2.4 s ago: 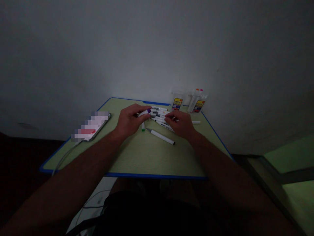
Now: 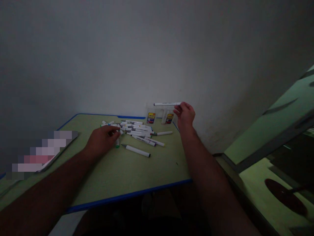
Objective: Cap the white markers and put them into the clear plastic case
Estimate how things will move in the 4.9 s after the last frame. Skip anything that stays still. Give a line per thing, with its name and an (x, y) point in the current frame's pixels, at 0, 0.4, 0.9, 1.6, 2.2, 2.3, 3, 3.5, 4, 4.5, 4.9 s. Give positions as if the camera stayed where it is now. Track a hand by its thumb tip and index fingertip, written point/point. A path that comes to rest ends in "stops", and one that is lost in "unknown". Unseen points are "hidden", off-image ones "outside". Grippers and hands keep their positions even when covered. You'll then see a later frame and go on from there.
white marker with magenta-purple end: (169, 104) (181, 102) (172, 112) (168, 114) stops
white cap with magenta-purple tip: (157, 104) (174, 107) hidden hidden hidden hidden hidden hidden hidden hidden hidden
left hand: (119, 132)/(121, 130) (119, 132)/(122, 130) (121, 132)/(123, 131) (121, 133)/(123, 131) (120, 133)/(122, 132) (118, 132)/(120, 130) (104, 129)/(106, 126) (104, 129)/(106, 127) (106, 130)/(108, 128) stops
right hand: (181, 103)/(183, 103) (190, 96)/(191, 95) (176, 104)/(176, 104) (173, 106)/(172, 105) (172, 100)/(170, 100) (167, 103)/(166, 104) (151, 128)/(150, 129) (148, 132)/(147, 134) (147, 138)/(144, 139) (144, 142)/(144, 141) (144, 144)/(144, 142)

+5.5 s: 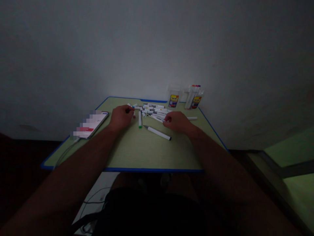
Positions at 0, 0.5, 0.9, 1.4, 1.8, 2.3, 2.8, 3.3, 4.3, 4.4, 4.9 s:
white marker with violet end: (162, 120) (167, 114) (167, 113) (167, 114) (166, 113) (164, 113) (163, 112) (165, 113) (164, 113) (165, 113) (166, 111)
left hand: (132, 111)/(134, 110) (143, 113)/(145, 109) (143, 115)/(142, 113) (142, 117)/(143, 113) (142, 113)/(143, 109) (142, 111)/(139, 110) stops
right hand: (165, 123)/(165, 122) (168, 116)/(169, 116) (168, 116)/(169, 116) (168, 116)/(169, 117) (168, 117)/(169, 117) (166, 116)/(166, 117) (165, 116)/(164, 115) (165, 116)/(164, 115) (165, 116)/(164, 113) (165, 116)/(164, 113) (168, 114)/(168, 110)

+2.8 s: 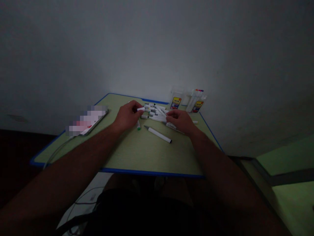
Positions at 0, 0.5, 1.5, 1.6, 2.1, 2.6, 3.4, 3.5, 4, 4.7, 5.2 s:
white marker with violet end: (165, 113) (166, 115) (166, 115) (166, 115) (168, 113) (169, 112) (170, 112) (172, 110) stops
right hand: (166, 118)/(165, 117) (166, 118)/(165, 116) (166, 118)/(165, 115) (166, 118)/(165, 114) (169, 116)/(170, 112) (168, 115)/(170, 111) (169, 113)/(170, 110) stops

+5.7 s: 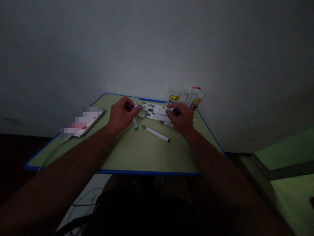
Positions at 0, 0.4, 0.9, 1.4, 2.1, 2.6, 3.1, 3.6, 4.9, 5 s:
white marker with violet end: (171, 110) (171, 110) (170, 110) (170, 109) (168, 109) (165, 109) (163, 111) (161, 112) (159, 112) (157, 113)
white cap with violet tip: (134, 107) (134, 107) (134, 106) (134, 107) (138, 108) (140, 109) (141, 111) (143, 112) stops
left hand: (138, 108)/(132, 108) (137, 107)/(133, 107) (139, 108)/(133, 108) (139, 108)/(133, 108) (140, 108)/(137, 107) (142, 110)/(140, 109) (144, 113)/(141, 110) (145, 113)/(142, 111) (144, 116)/(144, 112) (144, 117)/(144, 113)
right hand: (168, 110)/(167, 108) (168, 110)/(167, 108) (168, 110)/(167, 108) (167, 109)/(168, 107) (166, 109)/(169, 107) (165, 111)/(167, 108) (164, 112)/(165, 109) (163, 113)/(163, 110) (160, 116)/(162, 110) (158, 118)/(160, 111)

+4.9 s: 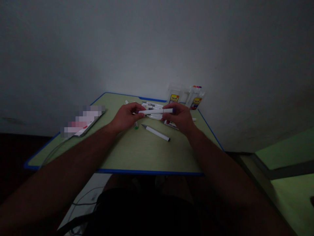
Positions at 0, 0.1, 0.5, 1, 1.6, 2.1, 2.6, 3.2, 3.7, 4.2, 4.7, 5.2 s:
right hand: (160, 115)/(163, 109) (159, 118)/(160, 110) (158, 119)/(159, 111) (162, 118)/(160, 116) (164, 115)/(163, 113) (164, 112)/(165, 112) (156, 116)/(158, 111) (156, 117)/(158, 111) (161, 118)/(161, 115) (161, 118)/(161, 116) (157, 116)/(160, 111) (156, 116)/(159, 112)

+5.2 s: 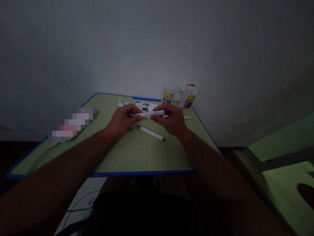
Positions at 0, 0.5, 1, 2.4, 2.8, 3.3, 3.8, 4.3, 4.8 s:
left hand: (144, 117)/(140, 114) (144, 115)/(141, 113) (144, 116)/(143, 113) (142, 114)/(141, 110) (139, 112)/(139, 108) (140, 113)/(136, 110) stops
right hand: (150, 116)/(152, 111) (155, 118)/(155, 117) (154, 118)/(154, 117) (158, 115)/(157, 112) (159, 112)/(158, 110) stops

